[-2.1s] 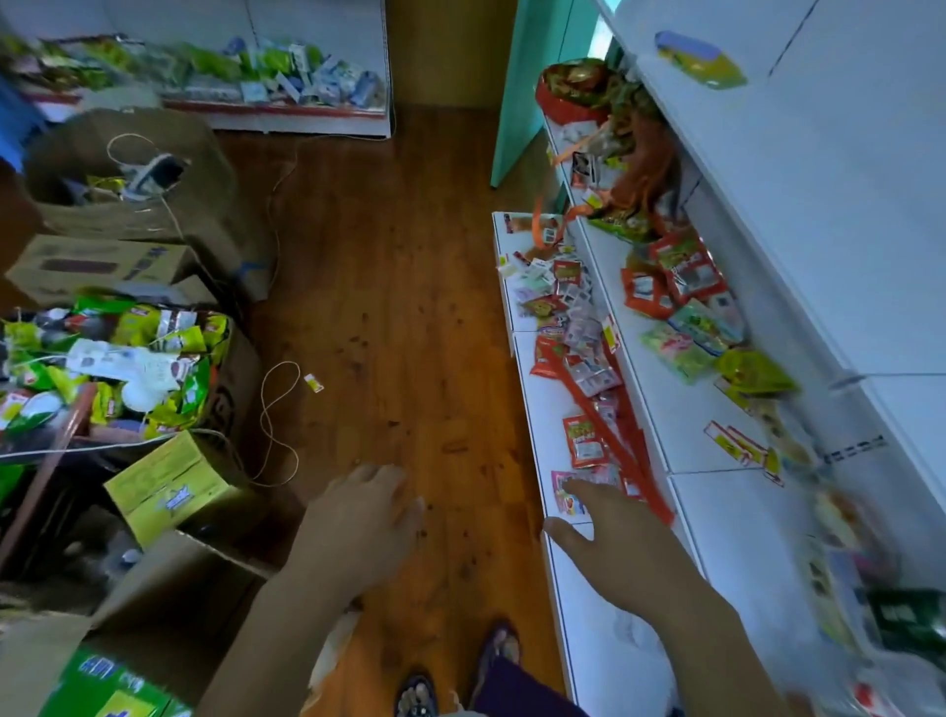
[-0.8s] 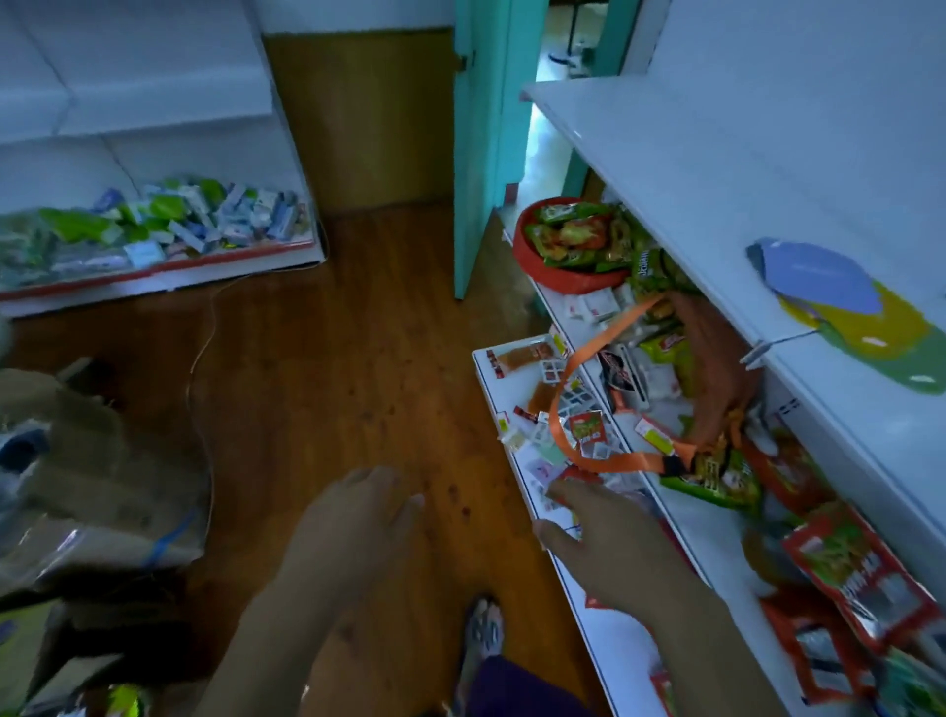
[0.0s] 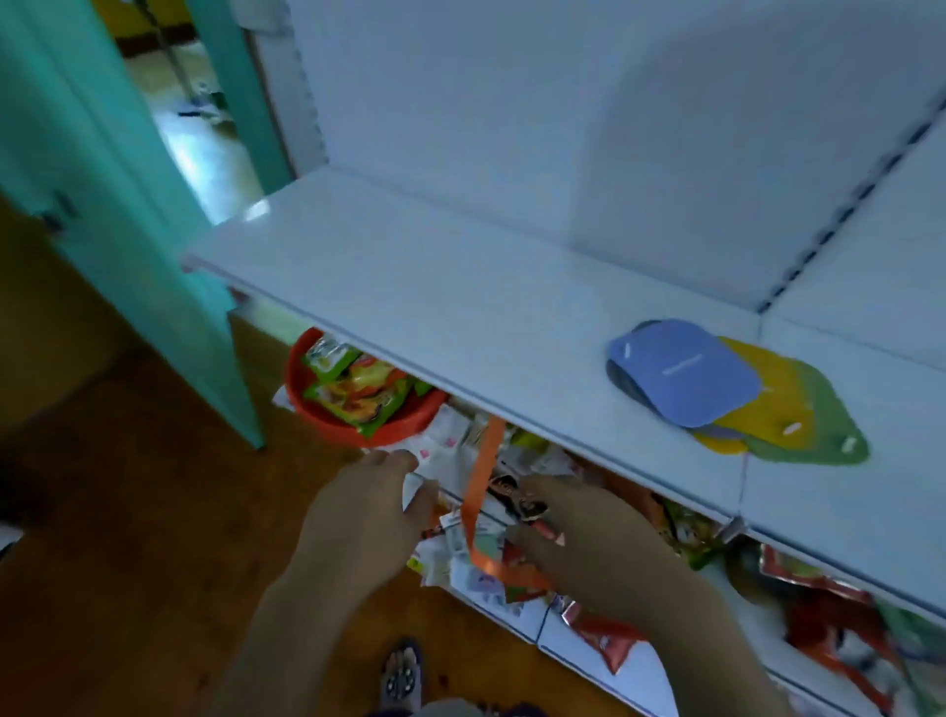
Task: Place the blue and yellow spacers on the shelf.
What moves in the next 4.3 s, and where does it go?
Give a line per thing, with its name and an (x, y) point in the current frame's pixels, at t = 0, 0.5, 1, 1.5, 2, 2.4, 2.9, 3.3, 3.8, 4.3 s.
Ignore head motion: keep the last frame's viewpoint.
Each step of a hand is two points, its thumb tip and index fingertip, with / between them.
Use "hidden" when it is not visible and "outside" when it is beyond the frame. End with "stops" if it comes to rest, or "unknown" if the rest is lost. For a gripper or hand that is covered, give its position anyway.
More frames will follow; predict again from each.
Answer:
blue square silicone spacer: (684, 371) (684, 371) (679, 376) (655, 343) (606, 341) (615, 335) (845, 482) outside outside outside
yellow square silicone spacer: (763, 398) (763, 398) (763, 398) (732, 393) (734, 386) (761, 387) outside outside hidden hidden
left hand: (436, 482)/(423, 460) (597, 377)/(585, 352) (655, 386)/(608, 367) (614, 334)/(618, 306) (571, 340)/(563, 327) (579, 335)/(586, 318) (784, 462)/(800, 448) outside outside outside
right hand: (510, 525)/(509, 474) (688, 484)/(720, 454) (750, 442)/(777, 427) (757, 448)/(776, 440) (735, 420)/(793, 424) (803, 421)/(801, 426) outside unknown

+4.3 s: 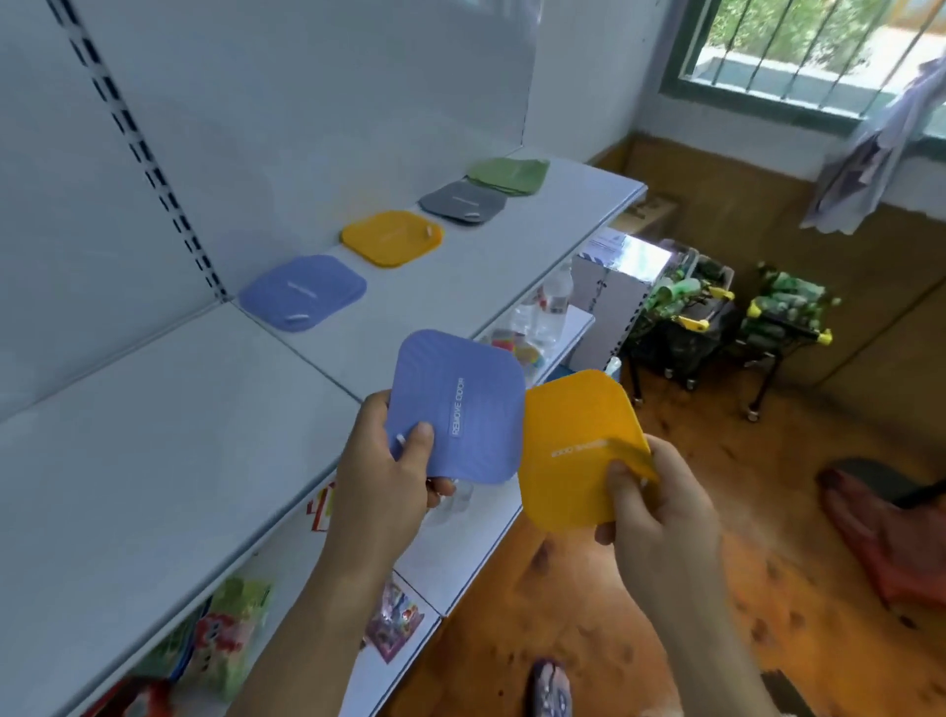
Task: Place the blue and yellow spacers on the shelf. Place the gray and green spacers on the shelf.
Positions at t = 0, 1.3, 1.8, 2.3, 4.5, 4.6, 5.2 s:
blue square silicone spacer: (457, 407) (310, 282) (309, 292) stops
yellow square silicone spacer: (582, 449) (447, 237) (421, 209) (392, 239) hidden hidden hidden
left hand: (421, 423)/(423, 404) (297, 307)/(262, 294) (367, 325)/(332, 320) (393, 315)/(365, 330) outside outside unknown
right hand: (618, 468)/(602, 455) (474, 237)/(464, 232) (446, 208)/(440, 208) (415, 243)/(402, 208) outside outside unknown

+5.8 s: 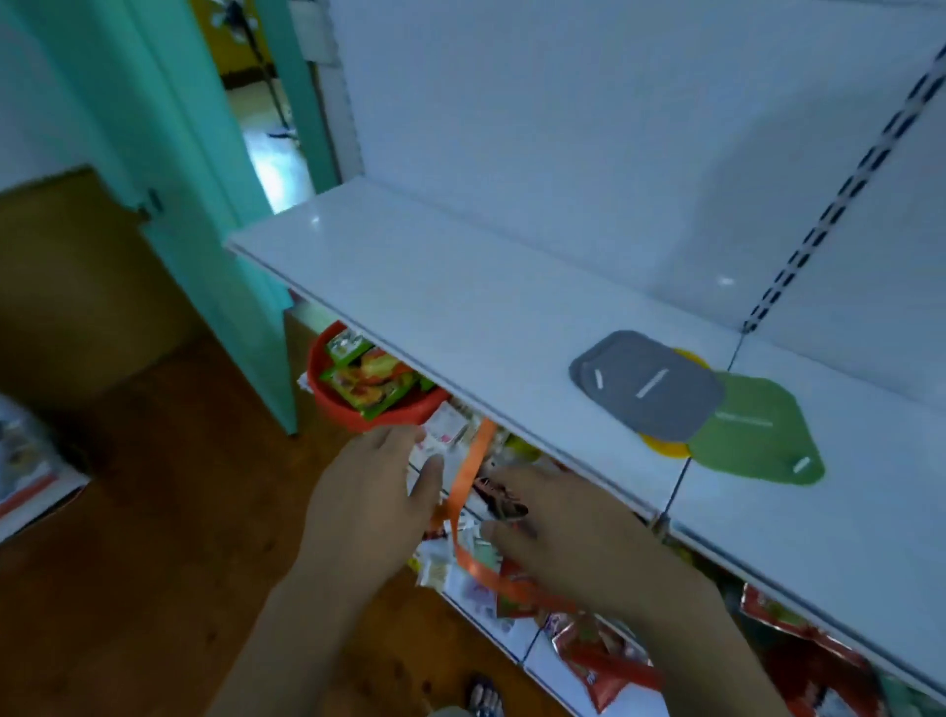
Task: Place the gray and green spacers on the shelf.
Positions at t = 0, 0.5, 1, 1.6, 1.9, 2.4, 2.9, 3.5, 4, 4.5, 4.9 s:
gray square silicone spacer: (650, 384) (650, 384) (655, 386) (593, 345) (608, 372) (719, 435) outside hidden hidden hidden hidden
green square silicone spacer: (751, 426) (751, 426) (751, 426) (732, 426) (740, 422) (875, 565) outside hidden hidden hidden hidden
left hand: (439, 454)/(428, 434) (584, 389)/(572, 379) (621, 392)/(600, 372) (562, 335)/(567, 313) (577, 353)/(589, 336) (671, 395)/(695, 387) outside unknown
right hand: (480, 522)/(480, 461) (650, 437)/(682, 432) (653, 450)/(688, 440) (731, 446)/(809, 452) (784, 463)/(792, 460) outside/(936, 622) unknown

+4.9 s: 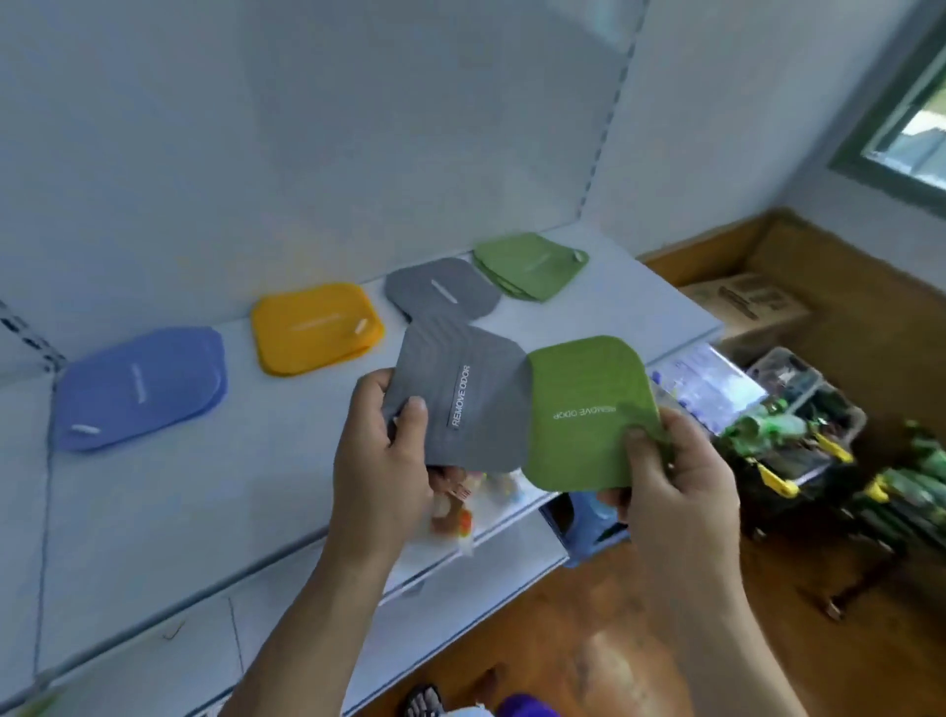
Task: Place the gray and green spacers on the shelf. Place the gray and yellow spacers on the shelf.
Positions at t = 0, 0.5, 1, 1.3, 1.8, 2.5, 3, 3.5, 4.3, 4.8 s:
gray square silicone spacer: (460, 395) (430, 312) (456, 280) (445, 299) stops
green square silicone spacer: (588, 412) (545, 307) (591, 288) (587, 281) (533, 267) (540, 273) stops
left hand: (412, 403)/(415, 384) (393, 337)/(393, 323) (441, 297)/(402, 270) (464, 325)/(420, 299) (484, 341)/(456, 328) (456, 395)/(431, 392) outside outside unknown
right hand: (637, 443)/(615, 427) (585, 315)/(570, 310) (628, 298)/(615, 292) (624, 287)/(611, 281) (555, 272)/(556, 234) (498, 346)/(486, 328) outside outside unknown

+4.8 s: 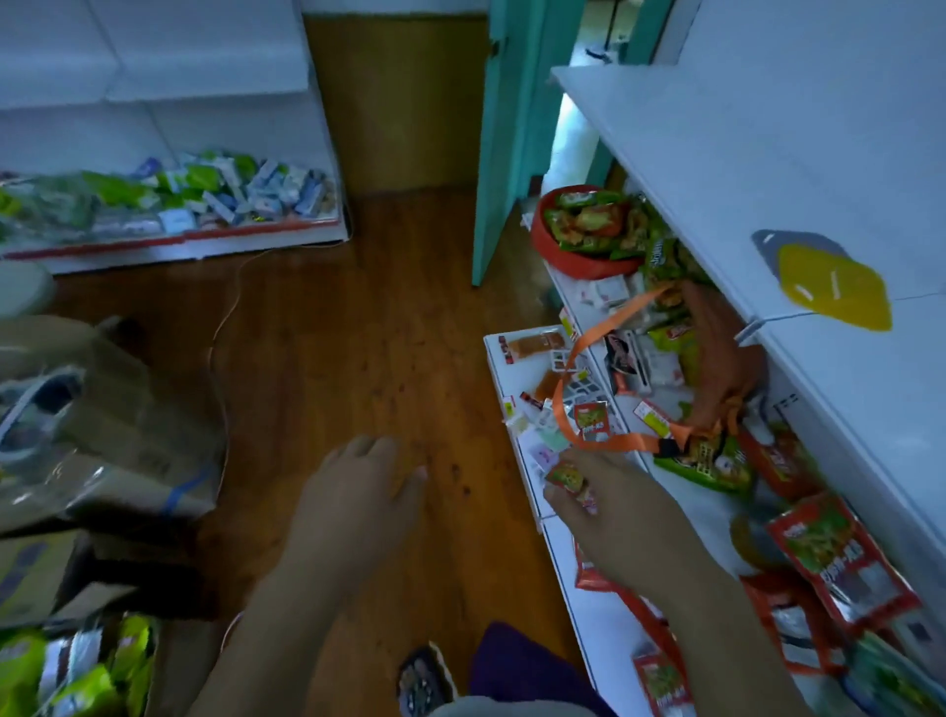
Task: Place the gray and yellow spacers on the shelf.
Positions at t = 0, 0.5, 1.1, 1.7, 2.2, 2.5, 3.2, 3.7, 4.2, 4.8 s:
gray square silicone spacer: (783, 245) (783, 245) (783, 245) (783, 245) (809, 243) (808, 255) (864, 222) (796, 349) outside outside
yellow square silicone spacer: (834, 285) (834, 285) (834, 285) (819, 282) (828, 282) (898, 293) (885, 304) (776, 433) outside hidden
left hand: (419, 472)/(398, 457) (534, 276)/(525, 264) (727, 234)/(727, 232) (762, 266)/(745, 249) (774, 257)/(766, 241) (783, 243)/(794, 224) (829, 221)/(848, 223) (837, 347)/(859, 364) outside unknown
right hand: (549, 490)/(556, 456) (592, 292)/(601, 275) (772, 299)/(802, 309) (805, 290)/(856, 315) (843, 311)/(863, 307) (898, 325)/(912, 319) (914, 324)/(906, 336) (808, 483)/(806, 488) outside unknown

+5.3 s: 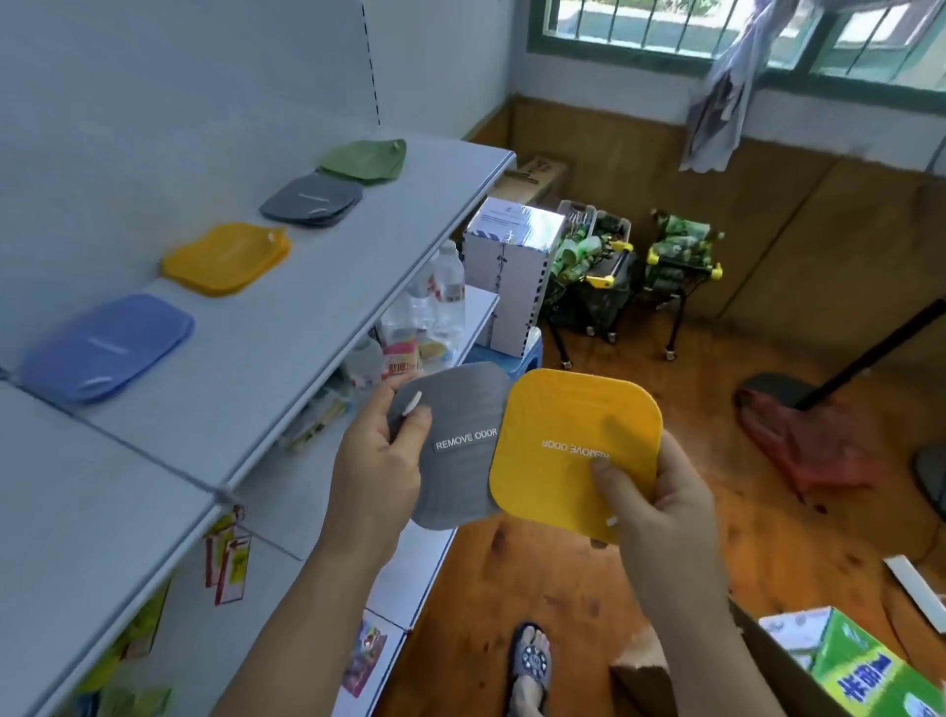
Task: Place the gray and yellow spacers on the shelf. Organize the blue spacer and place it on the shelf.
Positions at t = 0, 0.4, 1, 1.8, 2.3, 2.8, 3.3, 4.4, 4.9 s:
gray square silicone spacer: (458, 442) (420, 287) (299, 228) (310, 193) stops
yellow square silicone spacer: (576, 451) (509, 263) (365, 196) (400, 167) (373, 167) (266, 199) (217, 251) (228, 243) (228, 243)
left hand: (422, 406)/(433, 381) (382, 269)/(384, 250) (259, 225)/(257, 217) (285, 199)/(255, 173) (318, 231)/(281, 230) (328, 301)/(290, 312) (298, 330)/(255, 344) (249, 376)/(200, 395) (95, 379)/(73, 418)
right hand: (602, 460)/(603, 429) (529, 272)/(521, 242) (388, 198)/(374, 179) (413, 172)/(404, 155) (385, 170)/(377, 149) (285, 195)/(274, 184) (242, 238)/(207, 192) (256, 333)/(247, 334) (230, 352)/(227, 351)

